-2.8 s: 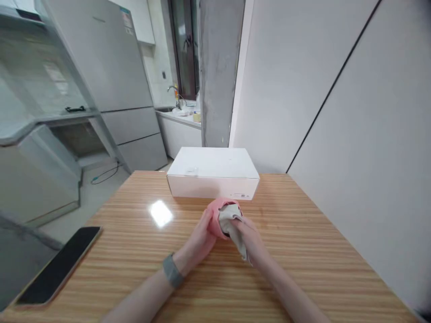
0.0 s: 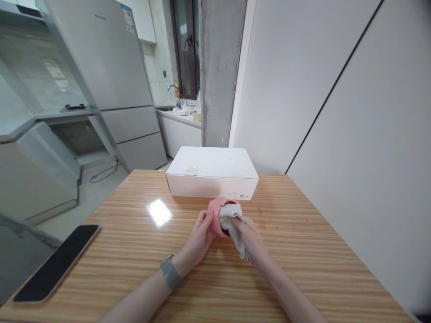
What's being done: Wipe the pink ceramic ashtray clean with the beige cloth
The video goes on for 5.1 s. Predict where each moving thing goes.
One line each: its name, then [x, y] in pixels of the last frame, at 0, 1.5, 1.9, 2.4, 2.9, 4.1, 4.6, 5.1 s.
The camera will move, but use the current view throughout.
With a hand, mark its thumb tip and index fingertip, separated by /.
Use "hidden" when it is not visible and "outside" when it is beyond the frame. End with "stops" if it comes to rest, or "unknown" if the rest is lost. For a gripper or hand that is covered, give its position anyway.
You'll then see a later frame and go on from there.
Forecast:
pink ceramic ashtray: [218, 217] [217, 217] [214, 225] hidden hidden [219, 220] [211, 228] [213, 223]
beige cloth: [233, 224] hidden [223, 228] [229, 228] [233, 229] [238, 228] [223, 234] [231, 234]
left hand: [213, 211]/[220, 211] [211, 209]/[226, 207] [207, 204]/[227, 212] unknown

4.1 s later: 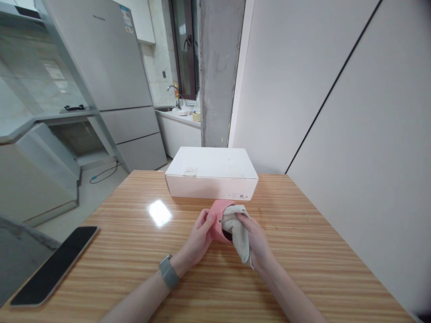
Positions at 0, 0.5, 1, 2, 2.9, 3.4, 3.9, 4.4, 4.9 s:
pink ceramic ashtray: [219, 221] [210, 229] [213, 223] [206, 219] [211, 225] [214, 221] [214, 219] [211, 216] [218, 218]
beige cloth: [238, 229] [222, 235] [231, 235] [246, 206] [233, 212] [235, 209] [232, 205] [234, 208] [239, 206]
left hand: [214, 213]/[218, 215] [209, 206]/[224, 216] [204, 209]/[212, 213] [194, 204]/[211, 200] [199, 204]/[224, 213] [201, 207]/[216, 206] [204, 210]/[215, 204] [199, 208]/[211, 205] [204, 209]/[218, 205]
right hand: [234, 211]/[229, 213] [219, 230]/[212, 235] [227, 217]/[221, 216] [259, 201]/[252, 195] [233, 213]/[226, 213] [234, 209]/[231, 204] [233, 205]/[229, 199] [234, 211]/[233, 203] [239, 206]/[236, 200]

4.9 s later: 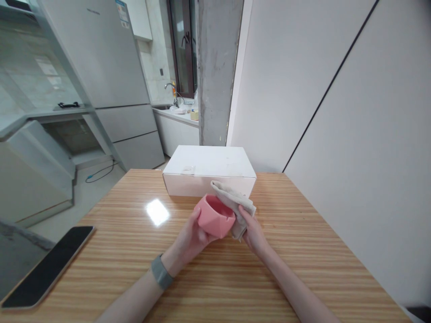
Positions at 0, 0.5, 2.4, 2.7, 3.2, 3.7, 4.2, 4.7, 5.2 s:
pink ceramic ashtray: [215, 216] [215, 218] [211, 213] [217, 217] [222, 224] [214, 216] [215, 214] [222, 225] [221, 229]
left hand: [202, 207]/[216, 203] [208, 219]/[212, 202] [221, 228]/[202, 197] [201, 205]/[205, 201] [211, 223]/[217, 206] [214, 222]/[204, 195] [201, 206]/[207, 197] [214, 232]/[213, 199] [218, 242]/[220, 207]
right hand: [237, 205]/[233, 198] [238, 206]/[233, 201] [232, 217]/[229, 209] [235, 212]/[231, 203] [244, 210]/[238, 201] [237, 213]/[231, 204] [239, 213]/[234, 203] [247, 209]/[242, 203] [242, 209]/[236, 203]

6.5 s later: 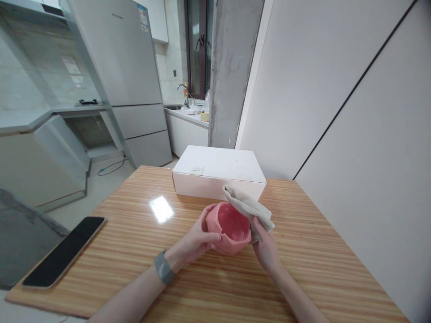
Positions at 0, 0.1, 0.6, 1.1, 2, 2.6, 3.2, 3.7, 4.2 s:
pink ceramic ashtray: [230, 228] [230, 231] [221, 217] [226, 220] [223, 220] [224, 218] [227, 223] [226, 223] [224, 218]
left hand: [223, 239]/[221, 204] [224, 245]/[223, 206] [224, 233]/[212, 200] [211, 213]/[214, 200] [228, 241]/[214, 202] [212, 210]/[211, 198] [216, 231]/[218, 200] [228, 246]/[219, 202] [225, 236]/[216, 198]
right hand: [253, 215]/[248, 206] [252, 214]/[247, 206] [245, 218]/[241, 209] [253, 213]/[248, 205] [246, 214]/[243, 205] [247, 213]/[244, 206] [255, 213]/[247, 207] [249, 215]/[242, 208] [245, 221]/[242, 212]

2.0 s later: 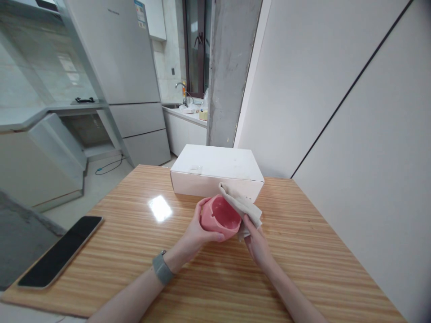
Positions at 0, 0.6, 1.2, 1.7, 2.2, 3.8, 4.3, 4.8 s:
pink ceramic ashtray: [221, 218] [222, 216] [225, 221] [224, 221] [222, 216] [224, 217] [226, 228] [222, 215]
left hand: [226, 239]/[212, 200] [210, 209]/[210, 196] [214, 229]/[216, 198] [226, 243]/[217, 201] [223, 234]/[214, 197] [216, 224]/[213, 197] [225, 256]/[221, 204] [227, 233]/[210, 196]

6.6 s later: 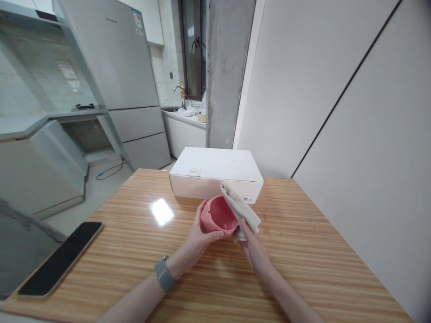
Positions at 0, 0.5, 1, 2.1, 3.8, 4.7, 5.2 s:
pink ceramic ashtray: [220, 216] [225, 229] [219, 217] [222, 220] [223, 219] [227, 226] [218, 215]
left hand: [222, 230]/[209, 198] [226, 250]/[218, 204] [229, 238]/[208, 198] [228, 241]/[212, 201] [213, 218]/[209, 198] [228, 246]/[219, 204] [224, 232]/[208, 198]

